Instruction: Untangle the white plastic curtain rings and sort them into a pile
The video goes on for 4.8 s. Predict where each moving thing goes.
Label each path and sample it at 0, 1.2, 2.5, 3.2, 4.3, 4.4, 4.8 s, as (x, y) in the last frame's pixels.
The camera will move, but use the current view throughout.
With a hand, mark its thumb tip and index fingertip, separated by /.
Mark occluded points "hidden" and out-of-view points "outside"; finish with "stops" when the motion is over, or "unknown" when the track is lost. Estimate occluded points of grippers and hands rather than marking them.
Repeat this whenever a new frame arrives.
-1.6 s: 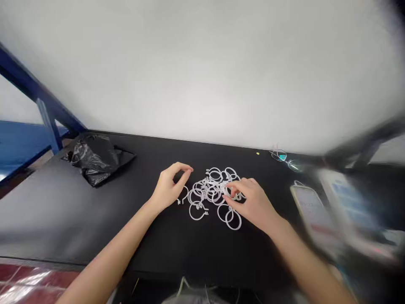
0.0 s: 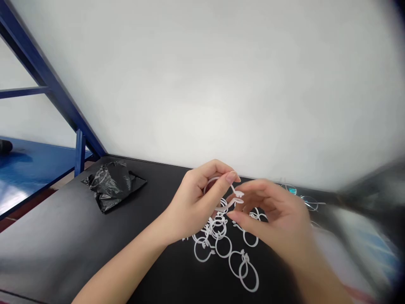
white plastic curtain ring: (223, 193) (207, 181) (186, 180) hidden hidden hidden (171, 211)
white plastic curtain ring: (186, 228) (186, 228) (219, 177) (221, 187) (217, 196) (216, 188) (189, 190)
left hand: (235, 175)/(236, 186) (223, 179)/(210, 183) (184, 186)/(184, 186) (237, 195)/(227, 175) (229, 188)/(227, 196) (239, 205)/(231, 188) (191, 196)/(193, 188)
right hand: (230, 211)/(235, 197) (225, 193)/(222, 187) (225, 181)/(223, 182) (221, 191)/(221, 183) (228, 204)/(226, 203) (228, 197)/(227, 195) (216, 204)/(210, 196)

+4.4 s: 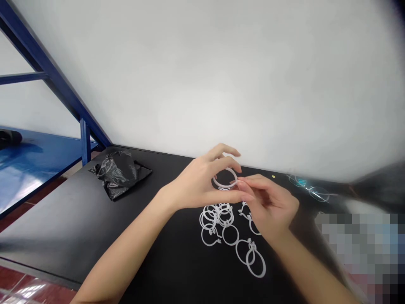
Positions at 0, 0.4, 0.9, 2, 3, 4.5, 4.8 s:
white plastic curtain ring: (225, 178) (196, 180) (182, 190) hidden hidden hidden hidden
white plastic curtain ring: hidden hidden (225, 194) (236, 188) (224, 188) (240, 186) (230, 182)
left hand: (251, 195)/(241, 178) (198, 185)/(200, 177) (189, 194)/(190, 180) (238, 206)/(255, 182) (233, 209)/(239, 188) (245, 200)/(260, 176) (234, 192)/(240, 177)
right hand: (238, 187)/(238, 185) (223, 194)/(217, 185) (227, 191)/(225, 194) (244, 183)/(238, 182) (244, 193)/(242, 192) (242, 179)/(243, 179) (250, 185)/(242, 178)

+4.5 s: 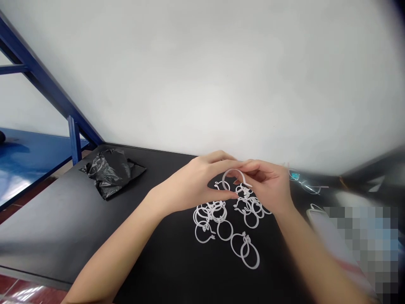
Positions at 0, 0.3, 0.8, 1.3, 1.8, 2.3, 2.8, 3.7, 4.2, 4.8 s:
white plastic curtain ring: (233, 181) (223, 177) (222, 182) (200, 173) (175, 181) hidden hidden hidden hidden (172, 185)
white plastic curtain ring: hidden hidden hidden hidden hidden (222, 204) (229, 199) (235, 189) (240, 184) (238, 251)
left hand: (237, 195)/(252, 171) (227, 187)/(234, 172) (229, 192)/(227, 178) (205, 178)/(209, 169) (173, 186)/(179, 178) (192, 186)/(194, 168) (232, 202)/(221, 199) (236, 187)/(233, 189) (243, 168)/(237, 159) (230, 229)/(230, 226)
right hand: (235, 174)/(237, 174) (243, 179)/(235, 173) (243, 187)/(236, 187) (228, 187)/(223, 180) (211, 211)/(206, 215) (226, 200)/(217, 202) (234, 197)/(228, 200) (237, 181)/(234, 178) (253, 183)/(249, 185) (234, 230)/(229, 239)

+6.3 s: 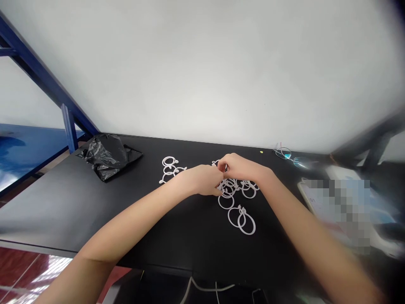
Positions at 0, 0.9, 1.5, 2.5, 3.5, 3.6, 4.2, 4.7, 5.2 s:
white plastic curtain ring: (223, 175) (216, 163) (212, 164) (213, 166) (215, 132) (217, 131) (216, 138) (182, 166) (183, 165)
white plastic curtain ring: hidden hidden hidden hidden (219, 164) (219, 164) (219, 164) (220, 165) (215, 149)
left hand: (220, 193)/(211, 193) (224, 157)/(216, 169) (218, 161)/(214, 170) (219, 160)/(211, 169) (218, 119)/(225, 131) (221, 119)/(229, 131) (219, 134)/(212, 150) (191, 165)/(187, 164) (220, 152)/(215, 145)
right hand: (221, 178)/(221, 178) (224, 178)/(214, 169) (223, 179)/(224, 176) (219, 174)/(220, 173) (230, 140)/(228, 137) (232, 138)/(229, 136) (222, 140)/(219, 145) (222, 164)/(219, 162) (219, 146)/(218, 146)

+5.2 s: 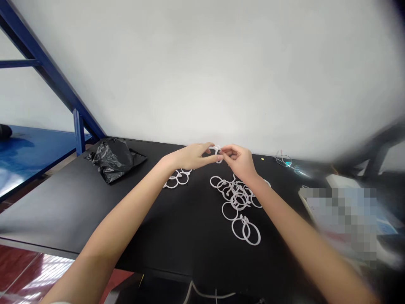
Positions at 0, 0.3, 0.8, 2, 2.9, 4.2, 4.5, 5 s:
white plastic curtain ring: (218, 155) (217, 160) (214, 175) (218, 173) (216, 157) (200, 169) (201, 168) (187, 164)
white plastic curtain ring: (216, 182) (216, 182) (216, 182) (216, 182) (216, 182) (223, 161) (218, 146) (220, 148)
left hand: (222, 158)/(218, 151) (223, 171)/(225, 162) (217, 185)/(212, 185) (219, 174)/(214, 176) (215, 148)/(211, 163) (224, 147)/(216, 163) (219, 132)/(212, 150) (218, 134)/(220, 149)
right hand: (221, 152)/(220, 152) (221, 157)/(220, 159) (220, 174)/(217, 178) (221, 169)/(221, 171) (216, 160)/(215, 165) (224, 157)/(224, 162) (224, 148)/(223, 146) (227, 152)/(224, 157)

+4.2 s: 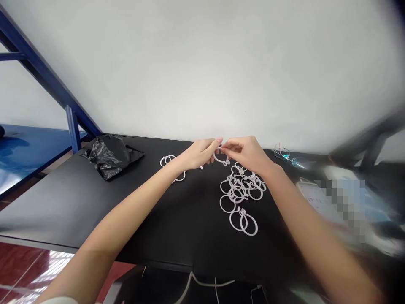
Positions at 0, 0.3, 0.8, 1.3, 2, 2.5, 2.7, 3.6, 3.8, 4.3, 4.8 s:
white plastic curtain ring: (197, 163) (199, 162) (183, 158) stops
white plastic curtain ring: (221, 155) (216, 140) (218, 141) (216, 149) (201, 163) (191, 172) stops
white plastic curtain ring: hidden hidden hidden hidden (238, 168) (232, 168) (228, 168) (228, 167) (230, 168) (225, 147) (218, 145)
left hand: (222, 140)/(214, 157) (216, 126)/(209, 144) (215, 127)/(217, 143) (214, 142)/(215, 155) (208, 167)/(202, 172) (223, 163)/(224, 157) (230, 172)/(233, 161) (231, 170)/(230, 168) (232, 166)/(230, 167) (223, 143)/(221, 143) (216, 139)/(219, 148)
right hand: (222, 151)/(222, 156) (221, 141)/(220, 140) (224, 145)/(221, 150) (218, 152)/(217, 160) (242, 169)/(236, 168) (234, 167)/(231, 165) (233, 164)/(231, 162) (233, 176)/(229, 172) (234, 181)/(228, 178) (228, 157)/(225, 147) (217, 141)/(220, 146)

